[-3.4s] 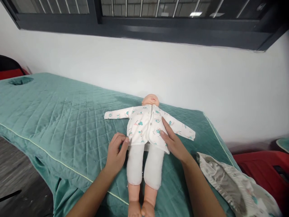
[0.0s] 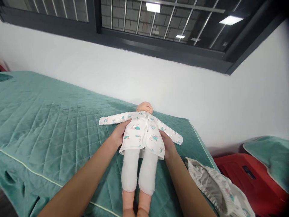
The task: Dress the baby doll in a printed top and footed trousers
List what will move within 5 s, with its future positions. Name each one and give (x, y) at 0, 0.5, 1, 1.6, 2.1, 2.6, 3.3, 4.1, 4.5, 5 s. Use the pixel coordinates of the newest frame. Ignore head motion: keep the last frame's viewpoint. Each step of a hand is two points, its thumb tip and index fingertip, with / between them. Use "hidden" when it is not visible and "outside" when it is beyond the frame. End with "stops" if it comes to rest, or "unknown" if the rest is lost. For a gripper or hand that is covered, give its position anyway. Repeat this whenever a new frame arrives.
white printed baby top: (144, 131) (151, 123) (150, 122) (151, 124) (149, 126) (143, 122) (145, 119) (144, 125) (133, 140) (120, 152)
baby doll: (142, 145) (147, 138) stops
left hand: (133, 118)/(138, 121) (139, 117)/(143, 118) (124, 112)/(127, 113) (108, 113)/(109, 111) (107, 111)/(102, 108) (117, 110)/(117, 106) (148, 141)/(149, 134) (142, 144)/(144, 136) (120, 126)/(121, 126) (122, 144)/(126, 140)
right hand: (156, 129)/(150, 130) (166, 128)/(163, 126) (170, 127)/(168, 127) (185, 133)/(187, 132) (166, 118)/(165, 114) (145, 111)/(148, 110) (148, 145)/(152, 138) (182, 146)/(186, 145) (205, 184)/(206, 171) (209, 210)/(211, 190)

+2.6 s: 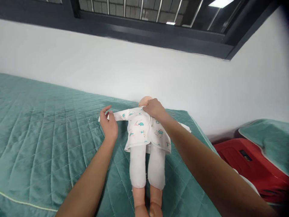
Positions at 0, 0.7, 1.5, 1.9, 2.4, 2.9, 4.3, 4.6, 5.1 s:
white printed baby top: (145, 128) (149, 123) (144, 126) (129, 139) (118, 148) stops
white printed baby trousers: (246, 181) (246, 181) (246, 181) (246, 181) (246, 181) (246, 181) outside hidden outside
left hand: (111, 112)/(111, 107) (151, 144)/(151, 136) (144, 147)/(145, 138) (118, 130)/(119, 129) (122, 150)/(125, 145) (128, 154)/(127, 154) unknown
right hand: (144, 109)/(146, 107) (152, 147)/(154, 140) (187, 143)/(191, 141) (217, 184)/(216, 169) (222, 209)/(223, 187) (162, 159)/(162, 158) unknown

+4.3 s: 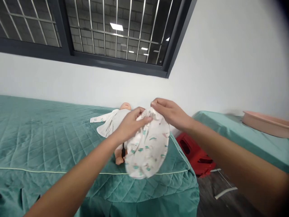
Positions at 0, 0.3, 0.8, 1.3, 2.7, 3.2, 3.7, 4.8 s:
white printed baby trousers: (147, 145) (128, 140) (131, 146) (127, 148) (122, 160) (123, 165) (122, 166) (124, 154)
left hand: (153, 116)/(150, 116) (133, 97)/(128, 104) (122, 114)/(127, 114) (125, 130)/(129, 129) (128, 142)/(129, 142) unknown
right hand: (152, 102)/(155, 112) (142, 118)/(142, 121) (128, 120)/(125, 126) (134, 115)/(127, 121) (132, 143)/(129, 141) (130, 149)/(129, 151) (132, 149)/(131, 149) (138, 136)/(135, 134)

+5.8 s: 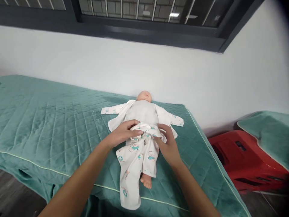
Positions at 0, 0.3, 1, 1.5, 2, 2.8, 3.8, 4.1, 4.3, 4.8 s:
white printed baby trousers: (139, 154) (137, 151) (135, 150) (136, 151) (134, 148) (140, 162) (137, 169) (137, 166) (137, 166) (132, 161)
left hand: (143, 131)/(143, 130) (138, 126)/(140, 126) (134, 127)/(135, 125) (130, 122)/(133, 122) (131, 126)/(133, 125) (131, 154)/(133, 158) (119, 174)/(118, 177) (124, 170)/(122, 174) (123, 163)/(123, 168) (119, 149)/(119, 149)
right hand: (155, 134)/(157, 126) (137, 132)/(141, 129) (140, 126)/(139, 124) (135, 129)/(130, 124) (133, 132)/(129, 128) (137, 141)/(133, 140) (136, 153)/(138, 151) (138, 148)/(137, 149) (136, 148)/(137, 147) (134, 152)/(140, 147)

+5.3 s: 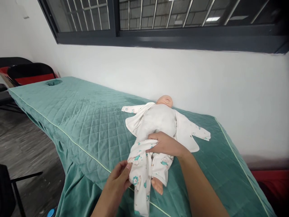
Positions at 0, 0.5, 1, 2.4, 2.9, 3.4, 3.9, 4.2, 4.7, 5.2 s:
white printed baby trousers: (146, 162) (148, 160) (147, 161) (147, 159) (146, 157) (148, 158) (148, 158) (147, 156) stops
left hand: (133, 160)/(133, 162) (136, 151)/(138, 155) (132, 143)/(138, 142) (135, 130)/(134, 131) (132, 137)/(130, 140) (137, 150)/(136, 154) (137, 148)/(134, 157) (135, 134)/(133, 141) (132, 147)/(131, 157) (135, 151)/(135, 160)
right hand: (145, 150)/(149, 148) (147, 147)/(152, 145) (146, 147)/(155, 145) (146, 146)/(151, 146) (146, 146)/(148, 145) (147, 142)/(147, 142) (148, 140)/(145, 138) (148, 140)/(144, 135) (148, 138)/(146, 138) (148, 138)/(146, 138)

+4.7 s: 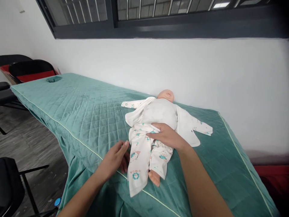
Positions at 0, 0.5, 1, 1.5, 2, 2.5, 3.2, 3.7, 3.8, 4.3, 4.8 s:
white printed baby trousers: (147, 149) (147, 149) (149, 145) (149, 144) (149, 145) (149, 146) (150, 148) (152, 146) (152, 147) (151, 140) (152, 140)
left hand: (131, 141)/(130, 151) (134, 145)/(133, 154) (134, 133)/(133, 136) (134, 133)/(133, 137) (130, 142)/(132, 142) (134, 168)/(133, 147) (131, 158)/(135, 147) (146, 120)/(148, 120) (154, 120)/(153, 123) (155, 117)/(151, 117) (148, 113)/(144, 115)
right hand: (147, 132)/(145, 132) (146, 132)/(145, 132) (147, 131)/(145, 130) (148, 132)/(149, 131) (150, 129)/(154, 130) (147, 130)/(149, 129) (153, 134)/(150, 129) (166, 129)/(166, 129) (165, 133)/(165, 132) (165, 123)/(167, 124) (176, 119)/(181, 120)

